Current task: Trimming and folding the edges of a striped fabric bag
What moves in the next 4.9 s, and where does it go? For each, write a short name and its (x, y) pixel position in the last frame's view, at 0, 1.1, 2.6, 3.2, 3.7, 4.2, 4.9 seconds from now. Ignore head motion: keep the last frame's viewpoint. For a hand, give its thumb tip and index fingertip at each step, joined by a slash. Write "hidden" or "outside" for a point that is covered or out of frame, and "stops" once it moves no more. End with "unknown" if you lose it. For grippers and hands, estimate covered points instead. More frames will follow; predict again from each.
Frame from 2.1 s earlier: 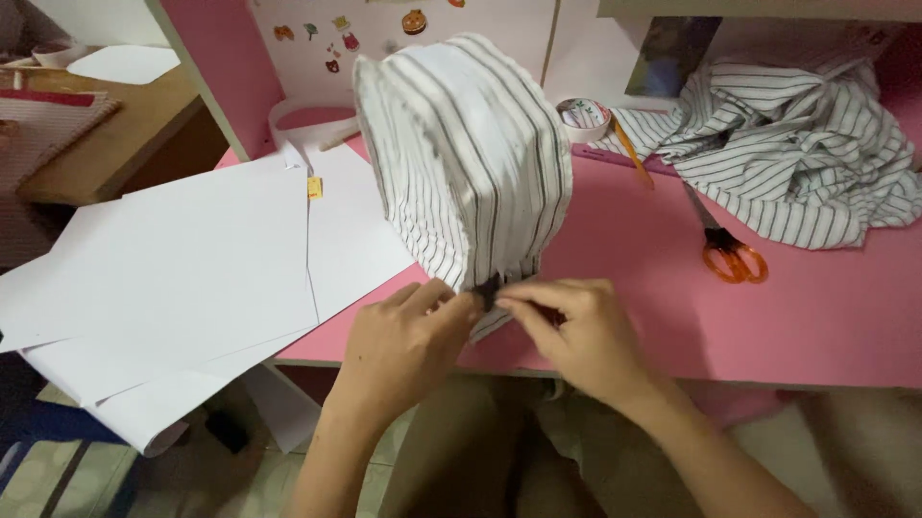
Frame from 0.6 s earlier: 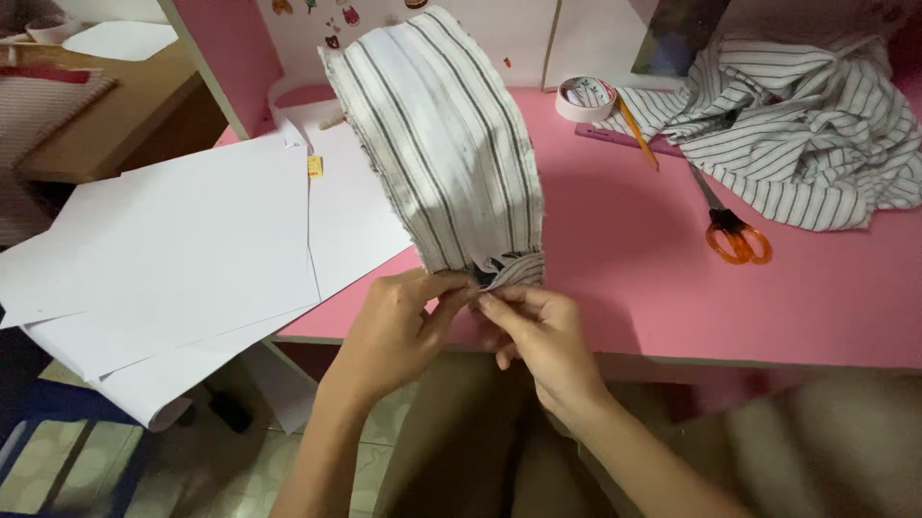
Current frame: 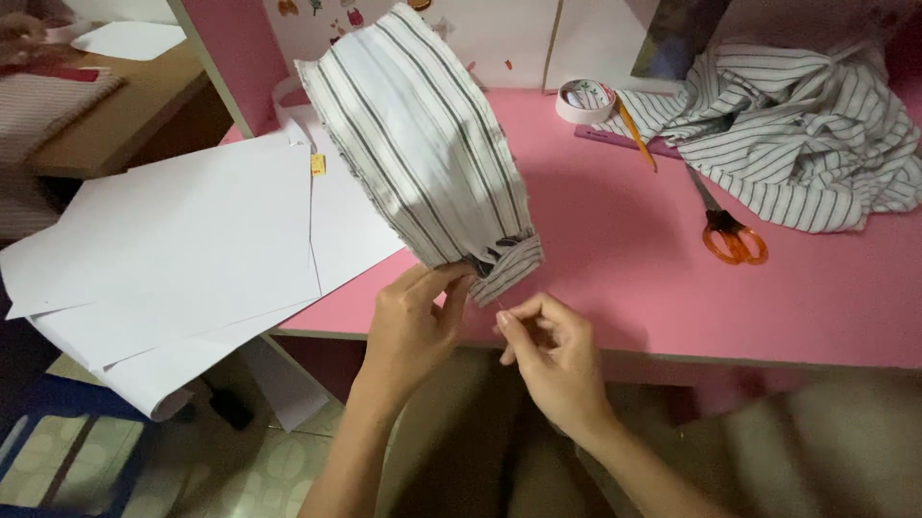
striped fabric zipper bag: (425, 151) (412, 154) (473, 143) stops
left hand: (465, 288)/(468, 273) (455, 286)/(462, 270) (491, 320)/(497, 316) (472, 287)/(476, 281) (481, 282)/(478, 280) (485, 289)/(477, 286) (483, 288)/(482, 289)
right hand: (499, 326)/(500, 329) (520, 344)/(503, 337) (514, 347)/(527, 321) (548, 284)/(535, 272) (511, 305)/(507, 316) (513, 307)/(508, 294) (513, 284)/(494, 275)

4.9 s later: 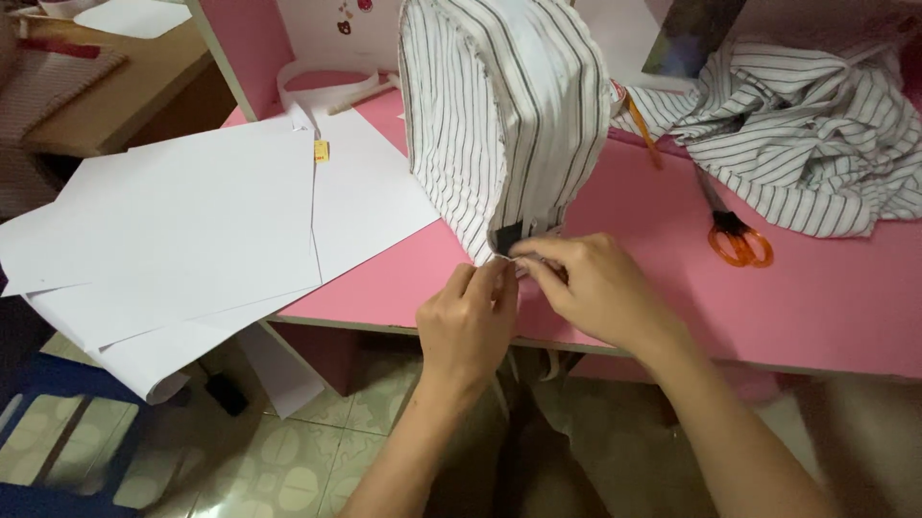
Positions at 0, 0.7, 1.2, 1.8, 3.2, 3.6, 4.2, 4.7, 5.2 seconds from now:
left hand: (504, 270)/(503, 271) (496, 308)/(494, 297) (500, 295)/(493, 277) (503, 278)/(507, 263) (493, 329)/(503, 315) (503, 320)/(515, 300) (501, 260)/(506, 259) (485, 262)/(487, 257) (489, 263)/(486, 257)
right hand: (535, 267)/(516, 258) (533, 262)/(525, 250) (526, 264)/(519, 250) (522, 266)/(515, 251) (553, 309)/(538, 256) (541, 321)/(521, 293) (566, 250)/(561, 245) (554, 263)/(560, 248) (572, 272)/(585, 237)

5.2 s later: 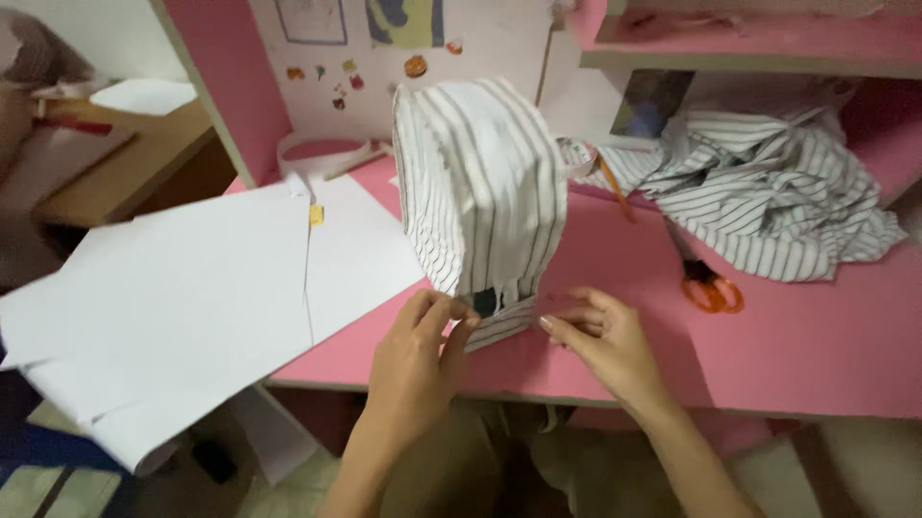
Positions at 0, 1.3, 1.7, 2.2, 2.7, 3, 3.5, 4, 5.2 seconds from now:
striped fabric zipper bag: (480, 206) (475, 193) (473, 194) (470, 198) (463, 202) (461, 204) (459, 208) (464, 211) (475, 209)
orange-handled scissors: (699, 272) (686, 281) (684, 321) (621, 305) (599, 312) (592, 319) (582, 321) (599, 333) (529, 387)
left hand: (471, 326)/(469, 321) (546, 286)/(510, 287) (514, 290)/(503, 291) (491, 314)/(493, 309) (482, 315)/(482, 319) (478, 330)/(481, 324) (476, 334)/(478, 331) (410, 343)/(409, 342) (432, 323)/(436, 312)
right hand: (552, 330)/(563, 296) (680, 315)/(674, 278) (702, 338)/(641, 337) (632, 324)/(591, 329) (615, 327)/(577, 336) (608, 336)/(569, 337) (604, 333)/(573, 314) (616, 345)/(578, 353) (562, 383)/(521, 402)

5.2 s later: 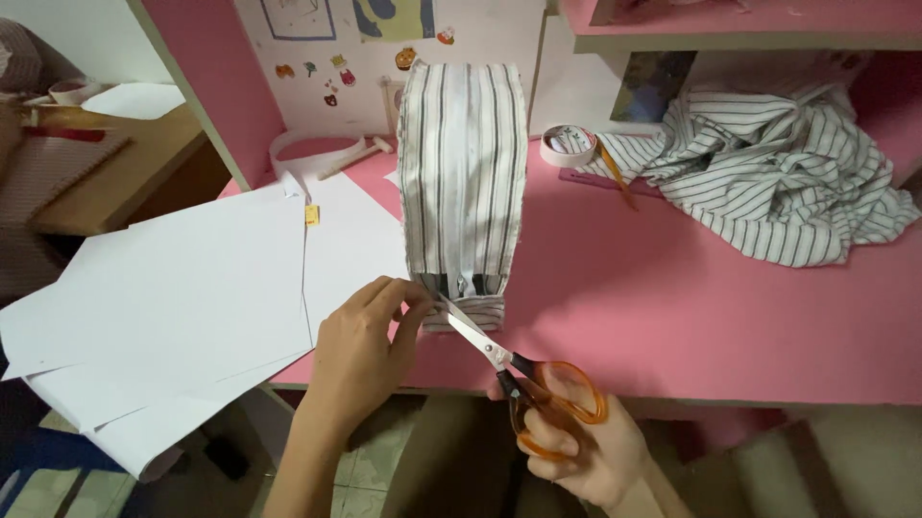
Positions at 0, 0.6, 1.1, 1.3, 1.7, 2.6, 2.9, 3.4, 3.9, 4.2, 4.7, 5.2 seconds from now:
striped fabric zipper bag: (461, 194) (462, 197) (453, 200) (447, 199) (447, 201) (450, 208) (448, 207) (435, 208) (431, 210) stops
orange-handled scissors: (516, 374) (517, 382) (526, 407) (508, 409) (482, 398) (530, 429) (553, 404) (536, 374) (514, 351) (515, 340) (517, 346) (506, 339)
left hand: (419, 312)/(423, 301) (416, 315)/(422, 308) (411, 314)/(417, 309) (403, 307)/(408, 309) (395, 317)/(404, 327) (363, 329)/(377, 352) (424, 324)/(425, 319) (413, 319)/(413, 321) (403, 333)/(404, 335) (401, 330)/(403, 334) (392, 334)/(392, 336) (391, 333)/(392, 336)
right hand: (554, 370)/(513, 390) (553, 380)/(499, 399) (565, 406)/(500, 424) (547, 407)/(487, 430) (503, 404)/(464, 408) (561, 443)/(518, 438) (586, 401)/(536, 422) (566, 364)/(574, 399) (540, 337)/(567, 361) (538, 333)/(553, 353) (544, 335)/(543, 364) (530, 336)/(534, 360)

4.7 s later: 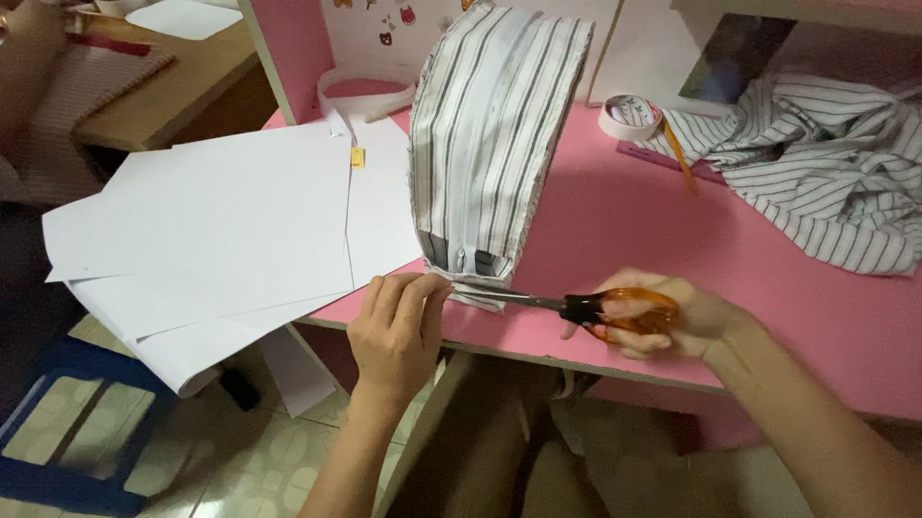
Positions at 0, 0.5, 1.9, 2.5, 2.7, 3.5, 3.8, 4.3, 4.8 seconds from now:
striped fabric zipper bag: (491, 152) (489, 155) (502, 152) (594, 94) (594, 94) (594, 94) (594, 94) (594, 94) (573, 134)
orange-handled scissors: (578, 308) (565, 300) (594, 330) (764, 295) (758, 271) (794, 247) (874, 204) (749, 242) (749, 242)
left hand: (441, 281)/(443, 283) (441, 280)/(443, 283) (438, 271)/(437, 267) (668, 263)/(692, 254) outside/(886, 69) outside outside (510, 270)/(489, 255) (475, 296)/(478, 293)
right hand: (603, 300)/(598, 330) (586, 301)/(585, 326) (632, 324)/(583, 344) (785, 325)/(775, 286) (784, 297)/(794, 284) (846, 271)/(843, 241) outside (733, 260)/(728, 240) (564, 271)/(578, 286)

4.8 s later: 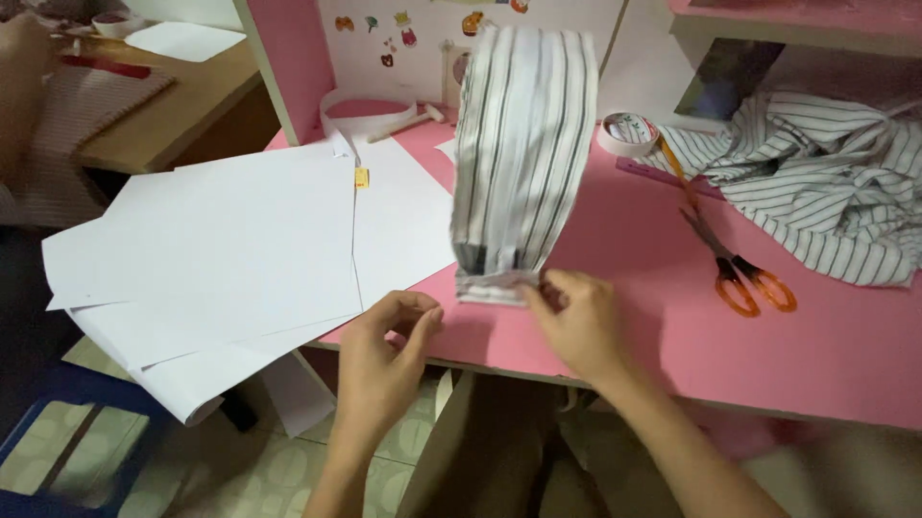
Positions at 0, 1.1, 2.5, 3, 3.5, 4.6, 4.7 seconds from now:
striped fabric zipper bag: (521, 161) (515, 186) (455, 125) (475, 124) (495, 124) (516, 123) (536, 120)
left hand: (438, 319)/(441, 315) (469, 301)/(467, 291) (792, 30)/(759, 33) outside outside (492, 158)/(478, 161) (531, 130)/(523, 146)
right hand: (524, 289)/(539, 303) (518, 308)/(510, 296) (511, 345)/(500, 353) unknown

